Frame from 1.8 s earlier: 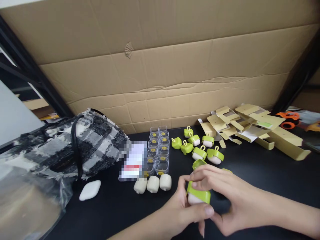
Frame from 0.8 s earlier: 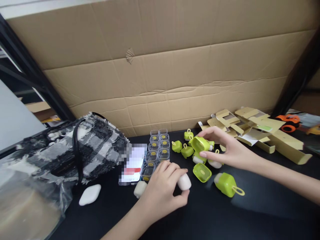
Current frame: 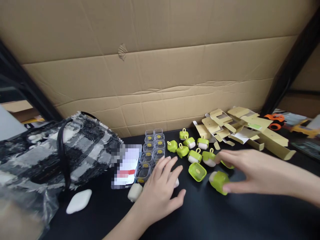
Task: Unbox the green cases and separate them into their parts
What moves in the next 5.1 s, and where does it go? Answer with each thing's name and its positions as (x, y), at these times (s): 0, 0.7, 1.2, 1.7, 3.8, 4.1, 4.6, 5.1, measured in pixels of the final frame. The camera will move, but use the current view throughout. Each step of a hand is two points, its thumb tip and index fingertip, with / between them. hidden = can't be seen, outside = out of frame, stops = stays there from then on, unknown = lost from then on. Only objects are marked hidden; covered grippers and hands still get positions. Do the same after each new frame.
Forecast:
green case holder: (221, 182) (199, 197) (203, 214) (216, 220) (226, 169) stops
pale pink roller: (213, 177) (195, 205) (198, 222) (201, 237) (171, 157) stops
green case holder: (209, 157) (209, 157) (209, 157) (209, 157) (205, 207) (213, 201) (213, 152) hidden
pale pink roller: (210, 162) (210, 162) (210, 162) (210, 162) (200, 216) (205, 227) (190, 214) hidden
left hand: (181, 189)/(185, 170) (202, 203)/(203, 188) outside/(197, 208) (217, 229)/(202, 214) (231, 238)/(212, 202) outside/(213, 200) (192, 235)/(199, 204) unknown
right hand: (221, 183)/(216, 164) (210, 220)/(191, 195) (217, 234)/(197, 226) outside/(215, 212) (218, 234)/(200, 214) (220, 213)/(212, 188) (206, 153)/(208, 148) (174, 162)/(171, 156)

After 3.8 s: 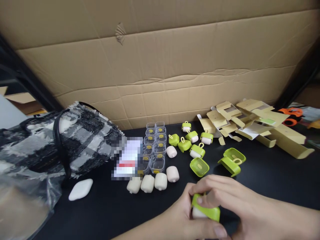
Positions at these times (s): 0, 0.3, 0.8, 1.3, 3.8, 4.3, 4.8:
pale pink roller: (171, 152) (171, 152) (171, 152) (171, 154) hidden (140, 207) (148, 204)
green case holder: (206, 206) (216, 201) (217, 148) hidden (216, 148) stops
pale pink roller: (199, 214) (205, 226) (189, 212) hidden (125, 204) stops
green case holder: (186, 125) (186, 125) (186, 125) (186, 125) (201, 166) (200, 173) (207, 190)
pale pink roller: (186, 129) (186, 129) (186, 129) (186, 129) (194, 173) (195, 181) (200, 201)
left hand: outside/(214, 199) outside/(215, 197) (190, 232)/(199, 201) unknown
right hand: (218, 233)/(200, 212) (222, 214)/(215, 186) (209, 149)/(212, 143) (175, 156)/(172, 150) (200, 174)/(192, 154) (203, 184)/(193, 162) (216, 213)/(213, 187)

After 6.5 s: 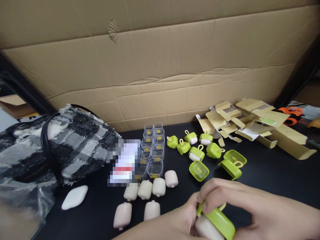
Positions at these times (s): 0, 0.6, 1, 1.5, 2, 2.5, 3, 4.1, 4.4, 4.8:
green case holder: (218, 220) (222, 191) (209, 168) (174, 159) (178, 159) stops
pale pink roller: (208, 229) (167, 224) (164, 211) (164, 207) stops
green case holder: (190, 137) (190, 137) (190, 137) (190, 137) (191, 135) (194, 157) (204, 220) (225, 153) (191, 129) (189, 138)
pale pink roller: (194, 141) (194, 141) (194, 141) (193, 141) (193, 141) (194, 168) (191, 226) (188, 211) (182, 207) (181, 210)
left hand: outside/(220, 200) (164, 228)/(173, 211) (163, 218)/(170, 202) (167, 215)/(171, 200) (175, 238)/(180, 203) (184, 176)/(203, 175) outside/(200, 199) (188, 220)/(196, 199) (182, 205)/(182, 198) (184, 216)/(183, 204)
right hand: outside/(209, 221) (223, 210)/(215, 176) (210, 184)/(201, 157) (174, 168)/(171, 153) (185, 138)/(185, 134) (201, 156)/(199, 146) outside/(189, 208) (218, 165)/(215, 138) (192, 135)/(186, 126) (193, 138)/(184, 131)

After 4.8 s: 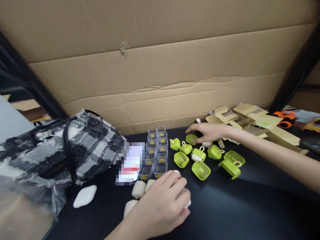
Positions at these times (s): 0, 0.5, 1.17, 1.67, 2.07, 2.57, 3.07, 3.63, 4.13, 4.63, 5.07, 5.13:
pale pink roller: (186, 200) (184, 195) stops
green case holder: (207, 140) (206, 140) (205, 134) (211, 154) (210, 207) (217, 221) (217, 222) (216, 218) (217, 224) (232, 183) stops
pale pink roller: (206, 144) (207, 144) (205, 140) (210, 161) (206, 218) (206, 228) hidden hidden hidden hidden (125, 191) (124, 190)
left hand: (189, 209)/(187, 199) (185, 206)/(185, 197) (190, 216)/(190, 192) (215, 230)/(198, 183) (233, 234)/(215, 199) (217, 223)/(209, 208) (225, 228)/(217, 211) outside/(220, 204) outside/(217, 214) unknown
right hand: (195, 140)/(186, 133) (204, 143)/(202, 140) (206, 139)/(205, 135) (220, 166)/(218, 153) (231, 236)/(225, 207) outside/(200, 216) outside/(199, 237) outside/(202, 238) outside/(204, 237) (245, 210)/(221, 162) (241, 200)/(220, 161) (242, 200)/(220, 161)

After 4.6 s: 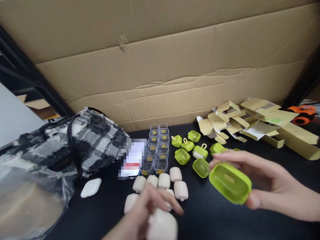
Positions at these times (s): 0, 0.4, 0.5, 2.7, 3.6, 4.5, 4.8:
green case holder: (230, 183) (229, 183) (229, 183) (181, 130) stops
green case holder: (201, 151) (201, 151) (201, 151) (212, 154) (212, 217) hidden hidden
cream white roller: (198, 156) (198, 156) (198, 156) (204, 159) (201, 221) hidden hidden
right hand: (243, 211)/(219, 161) (239, 200)/(218, 160) (239, 200)/(218, 160) (214, 170)/(202, 145) unknown

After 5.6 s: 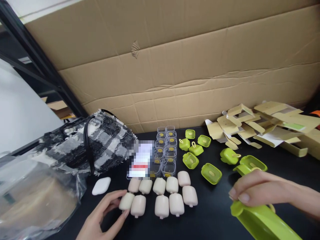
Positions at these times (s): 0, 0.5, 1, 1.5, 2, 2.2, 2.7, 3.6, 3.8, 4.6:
green case holder: (204, 141) (204, 141) (204, 141) (204, 141) (204, 141) (204, 141) (204, 141) (191, 131) (195, 120) (188, 156)
green case holder: hidden (218, 170) (203, 168) (208, 187) (206, 186) (206, 187) (214, 138) hidden hidden hidden
yellow hanging loop: hidden (230, 161) (212, 162) (218, 185) (216, 183) (218, 186) (209, 187) (225, 162) (218, 157) hidden
left hand: (127, 209)/(126, 195) (185, 180)/(185, 179) (205, 172)/(204, 161) (209, 192)/(211, 185) (208, 187)/(208, 187) (208, 190)/(211, 185) (200, 185)/(204, 187) (218, 158)/(218, 160) (219, 154)/(219, 154) (192, 163)/(186, 153)

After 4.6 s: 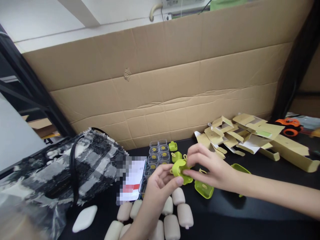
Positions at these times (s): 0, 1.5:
green case holder: (181, 171) (186, 180)
left hand: (183, 177)/(178, 168) (175, 183)/(177, 194)
right hand: (187, 172)/(185, 167) (184, 182)/(184, 183)

